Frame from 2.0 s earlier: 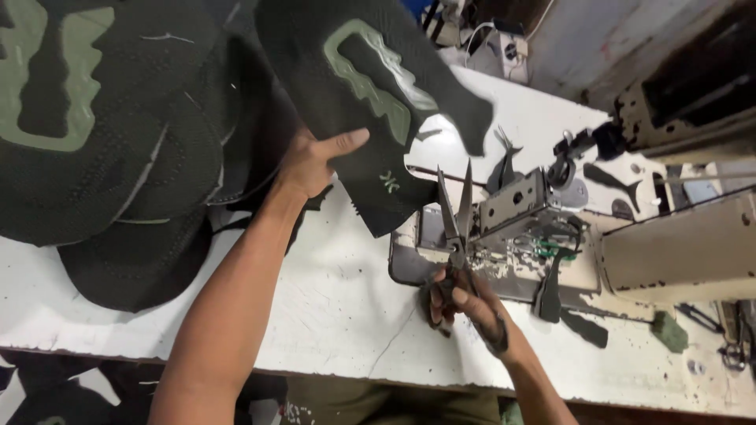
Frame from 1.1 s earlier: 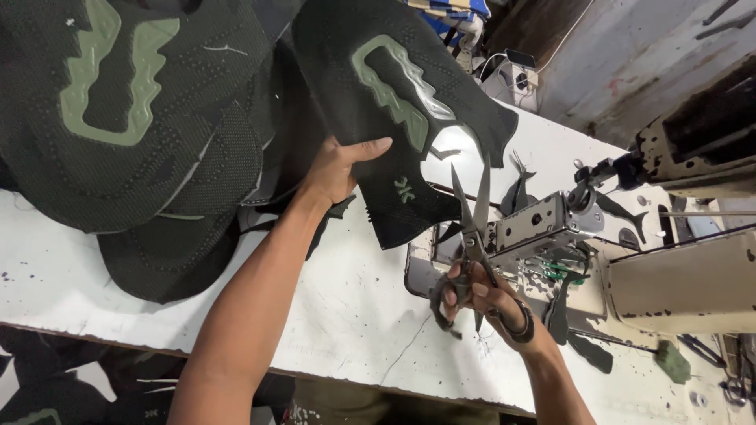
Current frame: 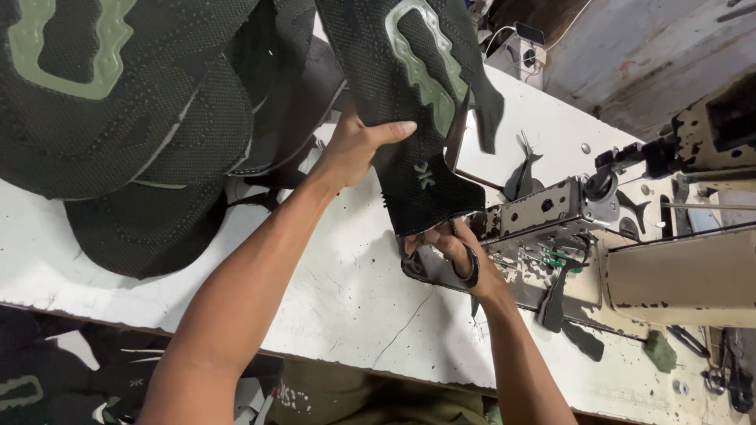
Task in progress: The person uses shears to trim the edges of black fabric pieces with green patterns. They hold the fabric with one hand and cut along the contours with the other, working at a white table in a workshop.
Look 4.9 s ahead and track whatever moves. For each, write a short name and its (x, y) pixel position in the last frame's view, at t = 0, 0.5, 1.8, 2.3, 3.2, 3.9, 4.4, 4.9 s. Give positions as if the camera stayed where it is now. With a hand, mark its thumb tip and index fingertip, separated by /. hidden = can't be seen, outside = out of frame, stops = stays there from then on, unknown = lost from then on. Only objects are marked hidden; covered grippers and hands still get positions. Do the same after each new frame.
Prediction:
black shoe upper with green trim: (416, 85) (413, 66) (415, 71) (405, 63) (426, 94) (413, 104) (415, 107) (421, 115)
large metal shears: (451, 165) (452, 149) (447, 162) (440, 161) (442, 172) (429, 174) (429, 175) (433, 183)
left hand: (411, 127)/(415, 104) (414, 123)/(413, 90) (410, 127)/(410, 97) (394, 119)/(396, 96) (396, 136)/(405, 99) (384, 128)/(381, 89) (381, 134)/(384, 86) (384, 151)/(389, 93)
right hand: (444, 239)/(420, 228) (425, 214)/(416, 217) (423, 223)/(418, 219) (428, 210)/(421, 215) (435, 214)/(419, 207) (421, 216)/(412, 214) (419, 213)/(416, 216) (423, 220)/(413, 212)

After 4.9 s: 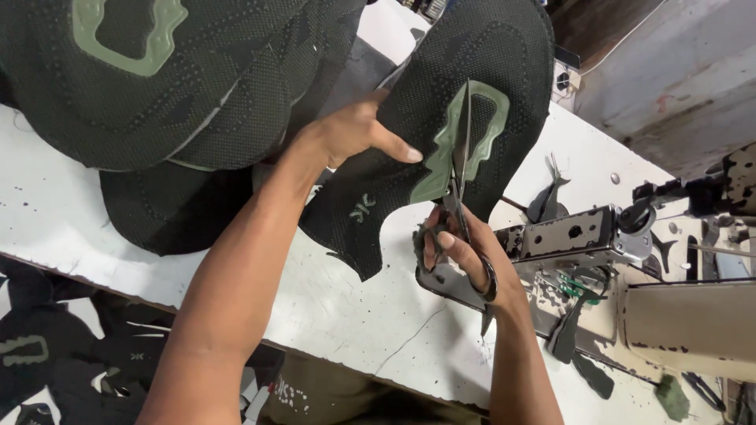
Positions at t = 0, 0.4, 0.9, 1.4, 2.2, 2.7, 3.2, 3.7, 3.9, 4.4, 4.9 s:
black shoe upper with green trim: (451, 130) (448, 126) (444, 132) (454, 132) (463, 143) (454, 153) (448, 150) (437, 148) (441, 145) (436, 147) (441, 154)
large metal shears: (455, 198) (453, 198) (448, 195) (454, 201) (467, 196) (454, 197) (449, 182) stops
left hand: (410, 159)/(423, 104) (415, 159)/(413, 92) (424, 146)/(422, 101) (431, 146)/(439, 103) (437, 153)/(454, 91) (434, 139)/(431, 116) (436, 130)/(438, 104) (426, 132)/(429, 105) (429, 131)/(430, 112) (421, 126)/(422, 111) (425, 134)/(429, 116)
right hand: (440, 233)/(430, 224) (435, 230)/(427, 221) (423, 230)/(415, 218) (432, 231)/(423, 227) (443, 229)/(434, 218) (434, 230)/(431, 215) (422, 217)/(417, 188) (412, 218)/(407, 193) (414, 219)/(415, 209) (417, 214)/(411, 204) (419, 217)/(413, 202)

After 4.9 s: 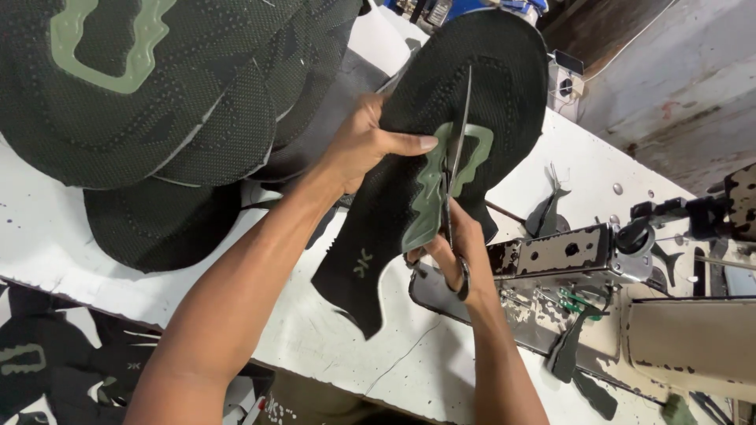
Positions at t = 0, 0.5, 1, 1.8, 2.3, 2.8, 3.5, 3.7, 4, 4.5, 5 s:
black shoe upper with green trim: (444, 165) (446, 161) (443, 162) (448, 170) (442, 182) (440, 177) (434, 182) (436, 184) (433, 183) stops
large metal shears: (448, 191) (442, 192) (445, 154) (440, 142) (446, 151) (438, 154) (429, 159) (435, 162) (434, 163) (428, 169) (427, 179)
left hand: (428, 145)/(432, 126) (422, 137)/(428, 113) (425, 133)/(424, 112) (420, 140)/(424, 99) (415, 142)/(421, 114) (410, 131)/(416, 101) (426, 142)/(414, 83) (431, 141)/(419, 76) (429, 143)/(416, 71) (420, 139)/(413, 71) (422, 142)/(418, 76)
right hand: (423, 231)/(417, 215) (420, 224)/(427, 191) (425, 196)/(422, 179) (439, 244)/(444, 228) (442, 249)/(432, 233) (432, 253)/(421, 255) (421, 227)/(423, 206) (423, 227)/(419, 209) (420, 216)/(412, 207) (413, 224)/(414, 183) (409, 222)/(411, 181)

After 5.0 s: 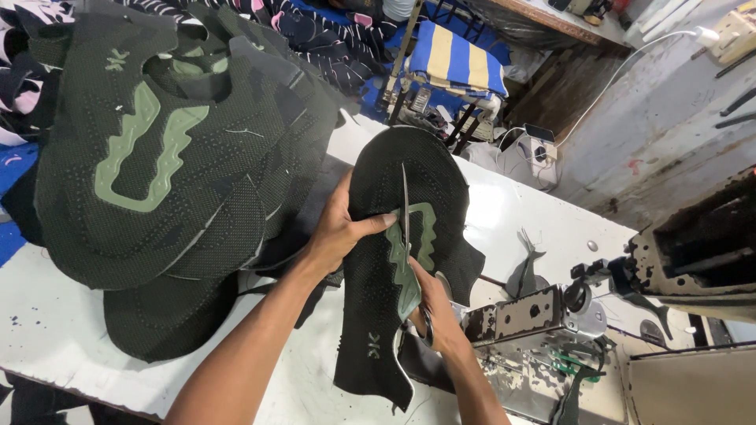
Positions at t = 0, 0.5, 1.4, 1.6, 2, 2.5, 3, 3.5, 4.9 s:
right hand: (397, 288)/(395, 252) (397, 291)/(394, 255) (394, 287)/(391, 257) (394, 289)/(392, 256) (392, 287)/(391, 260) (389, 286)/(387, 260) (391, 290)/(390, 264) (391, 289)/(390, 275) (396, 297)/(389, 274)

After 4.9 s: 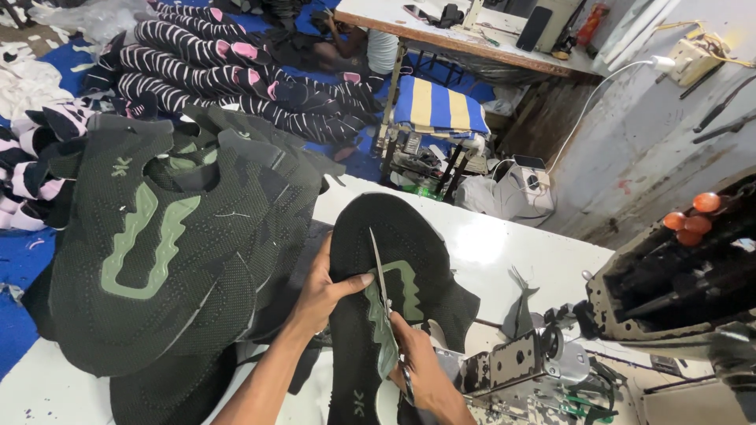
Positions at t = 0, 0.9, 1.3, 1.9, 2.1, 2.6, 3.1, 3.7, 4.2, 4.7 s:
left hand: (370, 279)/(360, 230) (370, 280)/(358, 230) (370, 280)/(357, 229) (370, 278)/(357, 227) (371, 277)/(357, 226) (370, 276)/(361, 227) (372, 278)/(359, 226) (372, 277)/(360, 227) (372, 277)/(371, 254) (370, 277)/(369, 257)

